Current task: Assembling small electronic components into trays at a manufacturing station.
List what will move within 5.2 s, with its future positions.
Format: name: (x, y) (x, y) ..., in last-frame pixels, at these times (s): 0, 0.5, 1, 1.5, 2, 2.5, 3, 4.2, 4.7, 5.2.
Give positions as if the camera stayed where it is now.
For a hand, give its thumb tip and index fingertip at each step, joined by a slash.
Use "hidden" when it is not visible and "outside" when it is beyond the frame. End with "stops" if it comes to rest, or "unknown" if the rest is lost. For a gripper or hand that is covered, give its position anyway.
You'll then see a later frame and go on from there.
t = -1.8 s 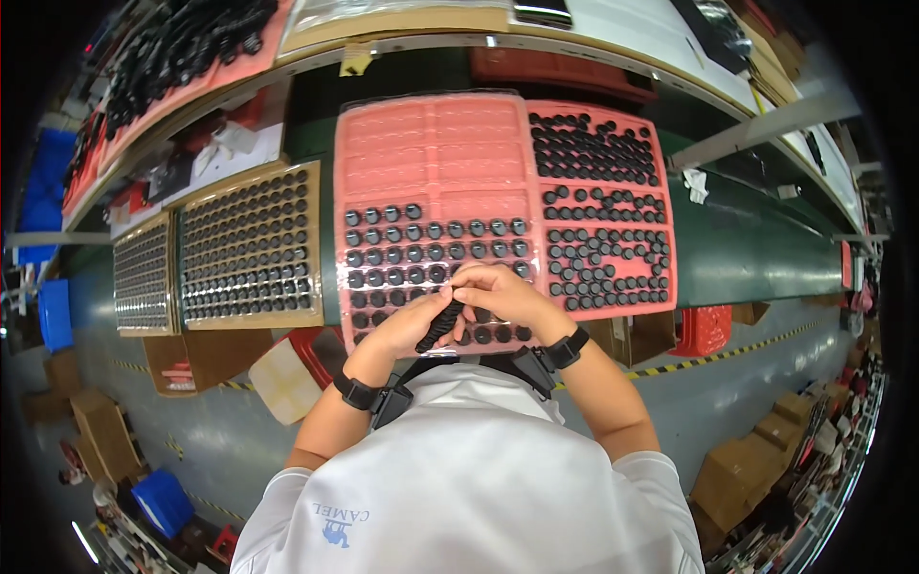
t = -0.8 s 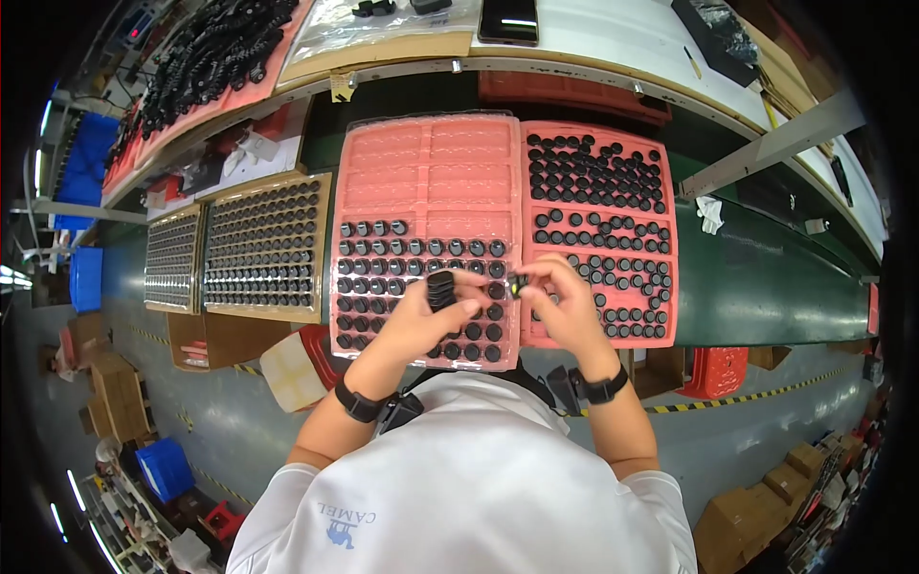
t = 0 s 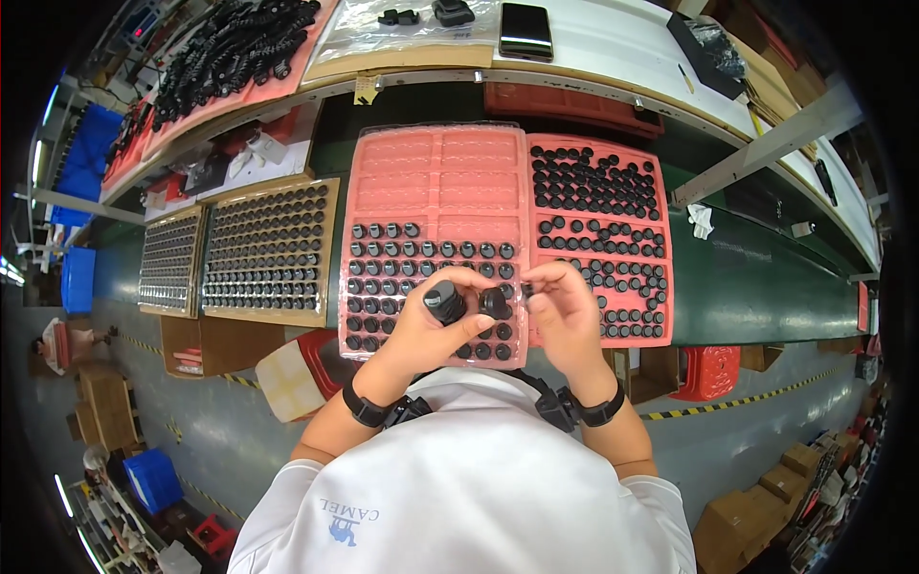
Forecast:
stack of black oval caps: (444, 303) (440, 317) (436, 315) (427, 305) (425, 308) (404, 331) (448, 374) (424, 333) stops
round black component: (494, 301) (478, 308) (478, 304) (474, 301) (462, 296) (442, 319) (470, 341) (462, 312) stops
black oval cap: (527, 293) (492, 307) (507, 299) (518, 292) (477, 293) (499, 287) (498, 298) (508, 295) (507, 303) (478, 309)
left hand: (490, 322)/(489, 288) (486, 327)/(482, 292) (482, 327)/(478, 291) (476, 319)/(470, 284) (470, 317)/(462, 280) (459, 338)/(451, 296) (473, 351)/(472, 320) (468, 332)/(460, 292) stops
right hand: (535, 293)/(522, 279) (508, 292)/(501, 278) (499, 297)/(492, 283) (530, 282)/(504, 271) (487, 295)/(483, 274) (528, 276)/(488, 272) (524, 290)/(488, 279) (520, 294)/(508, 272) (499, 306)/(492, 285) (485, 303)/(478, 282)

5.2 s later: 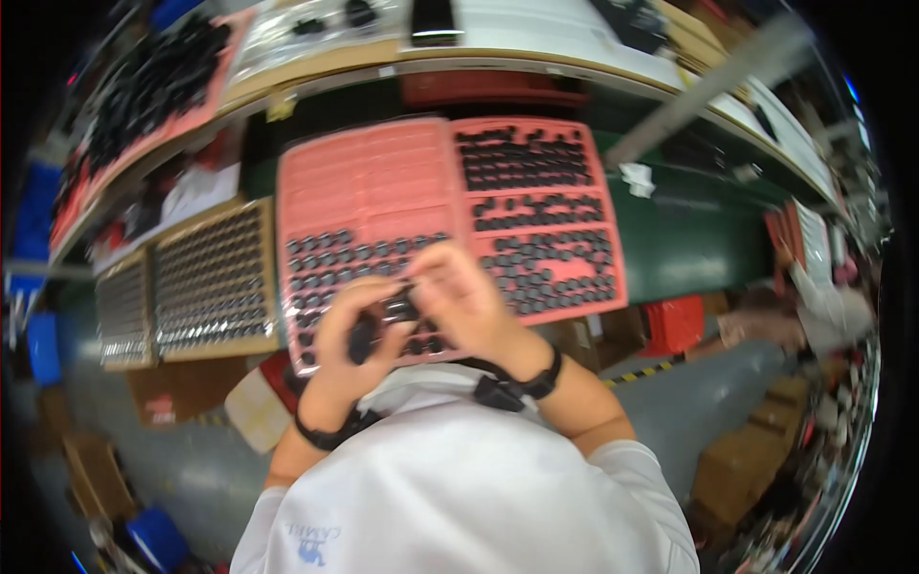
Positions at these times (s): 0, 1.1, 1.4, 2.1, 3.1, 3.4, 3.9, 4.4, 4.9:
stack of black oval caps: (362, 337) (338, 307) (317, 320) hidden hidden hidden (428, 352) (390, 341) (364, 332)
round black component: (398, 307) (379, 291) (392, 247) hidden hidden hidden (358, 234) stops
round black component: hidden hidden hidden hidden hidden hidden hidden (505, 284) (485, 258)
black oval cap: (409, 301) (385, 289) (395, 245) hidden hidden hidden (358, 233) stops
left hand: (407, 325)/(393, 288) (373, 301)/(367, 274) (333, 314)/(338, 305) (306, 325)/(334, 321) (321, 332)/(355, 334) (375, 340)/(402, 338) (433, 332)/(451, 350) (398, 319)/(416, 317) (398, 331)/(400, 319)
right hand: (416, 294)/(406, 274) (397, 300)/(390, 274) (402, 254)/(402, 236) (387, 224)/(400, 219) (359, 226)/(358, 211) (374, 349)/(356, 338) (460, 324)/(449, 311) (504, 285)/(508, 276) (488, 258)/(491, 254)

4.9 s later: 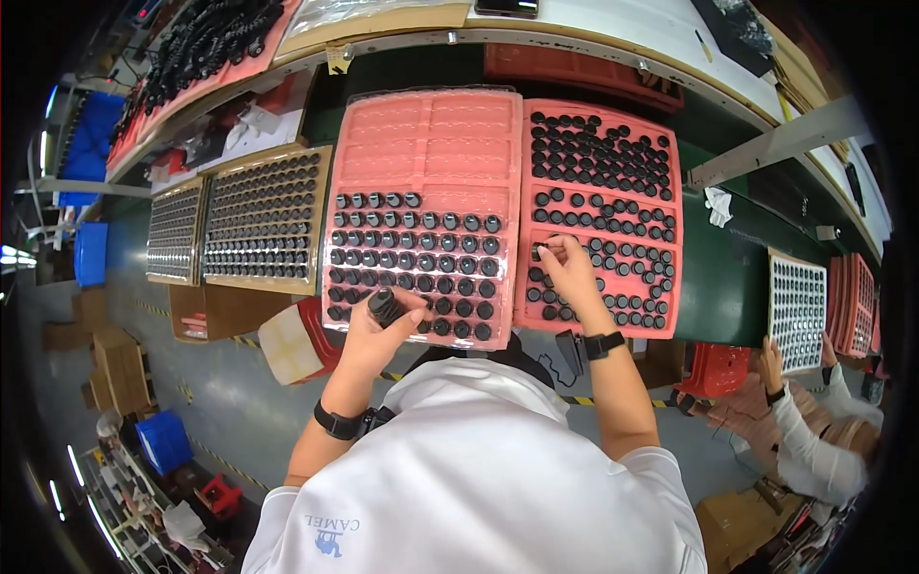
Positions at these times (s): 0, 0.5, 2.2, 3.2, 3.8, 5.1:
stack of black oval caps: (385, 307) (435, 311) (380, 326) (381, 300) (358, 296) (453, 313)
round black component: (540, 251) (456, 284) (461, 291) (464, 279) (434, 199) (434, 199)
black oval cap: hidden hidden (474, 289) (480, 279) (435, 197) (435, 197)
left hand: (419, 314)/(426, 301) (469, 314)/(475, 284) (431, 325)/(426, 282) (427, 309)/(425, 270) (354, 282)/(378, 278) (460, 324)/(462, 301)
right hand: (542, 253)/(546, 250) (486, 298)/(485, 282) (456, 299)/(452, 274) (435, 317)/(442, 275) (440, 227)/(446, 215) (470, 307)/(471, 301)

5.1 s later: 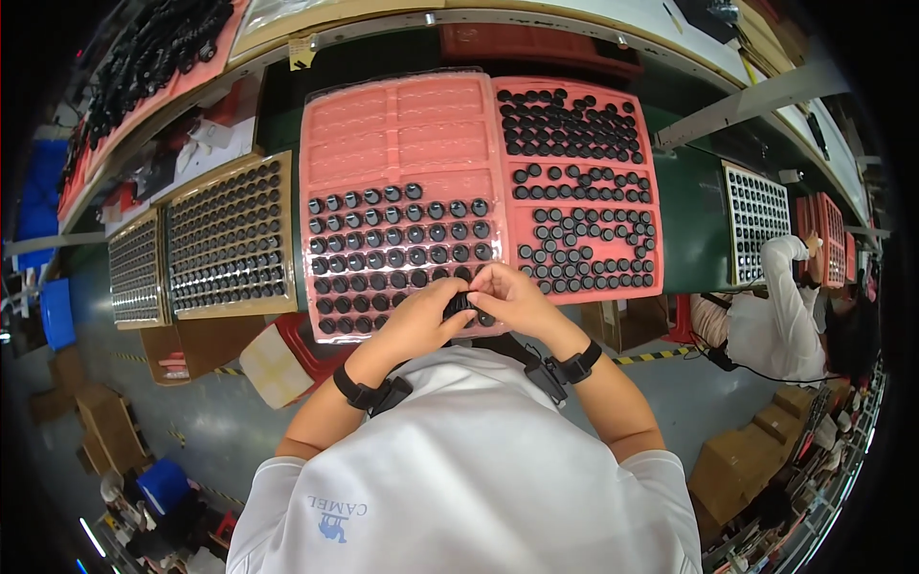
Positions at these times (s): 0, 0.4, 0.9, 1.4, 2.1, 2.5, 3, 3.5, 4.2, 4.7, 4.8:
stack of black oval caps: (457, 304) (432, 293) (399, 289) (420, 289) (391, 310) (389, 308) (396, 317) (411, 317) (418, 317) (413, 306) (414, 295)
round black component: (526, 253) (527, 252) (525, 242) (466, 292) (458, 294) (454, 295) (456, 302) (462, 296) (471, 292) (461, 284) (461, 281)
left hand: (467, 314)/(464, 291) (456, 297)/(449, 291) (437, 289)/(432, 280) (464, 303)/(461, 268) (445, 304)/(434, 269) (439, 302)/(421, 266) (445, 308)/(436, 274) (458, 309)/(446, 273) (468, 310)/(454, 273) (458, 302)/(447, 266) (454, 299)/(443, 264)
right hand: (473, 295)/(472, 289) (531, 254)/(536, 245) (530, 255)/(533, 237) (496, 296)/(486, 270) (460, 288)/(463, 257) (460, 287)/(452, 266) (467, 283)/(454, 266) (477, 282)/(461, 267) (487, 276)/(474, 258) (476, 291)/(475, 263) (474, 292)/(475, 261)

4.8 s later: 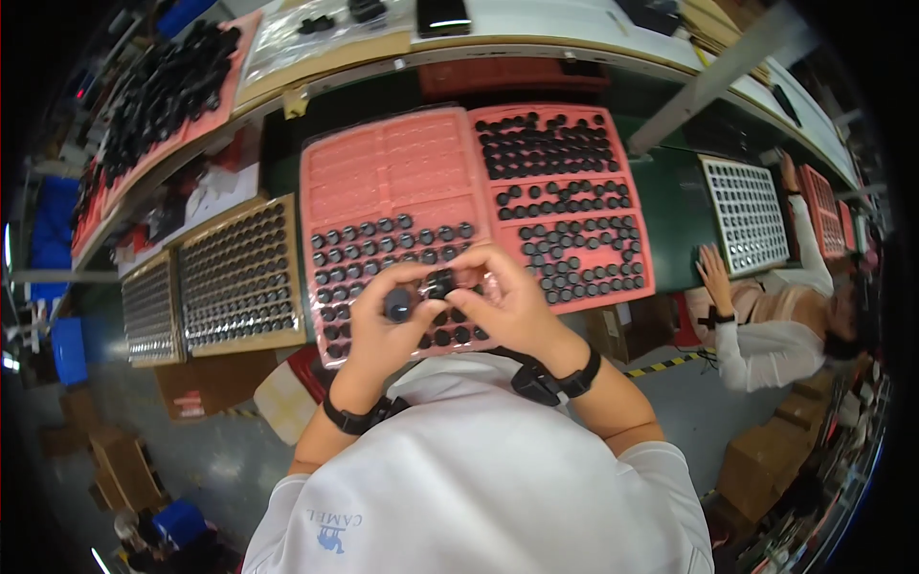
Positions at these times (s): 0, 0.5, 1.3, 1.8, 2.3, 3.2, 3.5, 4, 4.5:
stack of black oval caps: (399, 303) (391, 297) (384, 314) (382, 311) (382, 233) (392, 205) (416, 258) (451, 326) (404, 306)
round black component: (437, 284) (447, 287) (413, 313) (414, 300) (401, 225) (420, 218) stops
left hand: (435, 304)/(422, 273) (426, 297)/(420, 277) (412, 320)/(409, 310) (409, 315)/(406, 307) (400, 236)/(392, 229) (404, 208)/(394, 205) (433, 262)/(427, 254) (454, 326)/(448, 310) (424, 307)/(420, 308)
right hand: (451, 295)/(450, 268) (451, 306)/(453, 281) (529, 353)/(529, 339) (513, 353)/(504, 336) (518, 350)/(513, 336) (531, 345)/(529, 333) (489, 295)/(489, 289) (452, 318)/(456, 307) (528, 292)/(528, 279)

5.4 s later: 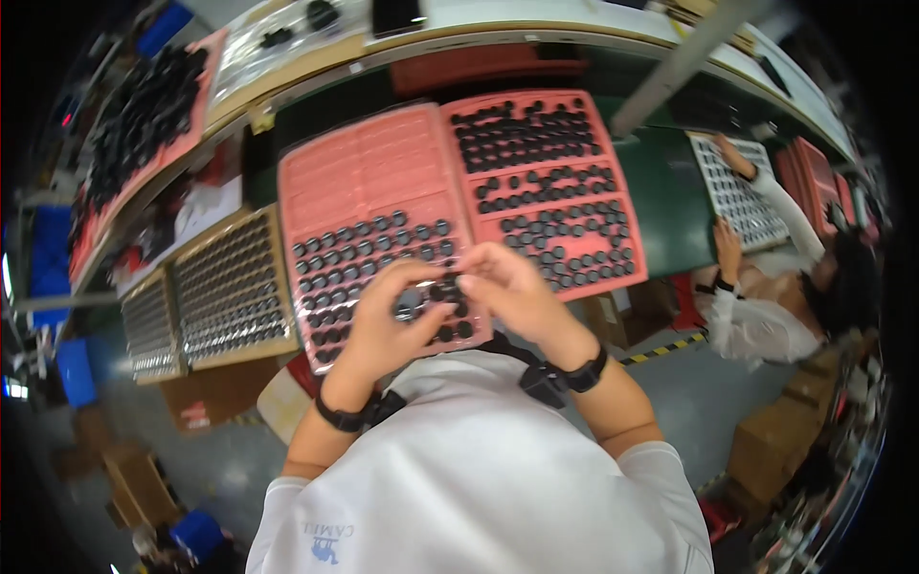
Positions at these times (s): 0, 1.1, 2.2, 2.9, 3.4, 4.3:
stack of black oval caps: (408, 306) (389, 303) (394, 318) (394, 320) (392, 308) (323, 351)
round black component: (444, 290) (436, 282) (436, 292) (436, 294) (438, 285) (428, 216)
left hand: (441, 308)/(434, 274) (437, 305)/(428, 263) (439, 312)/(431, 273) (439, 315)/(430, 273) (435, 307)/(428, 268) (336, 337)/(339, 336)
right hand: (464, 285)/(459, 269) (482, 275)/(470, 250) (458, 283)/(445, 263) (455, 284)/(447, 259) (451, 298)/(449, 267) (424, 214)/(431, 203)

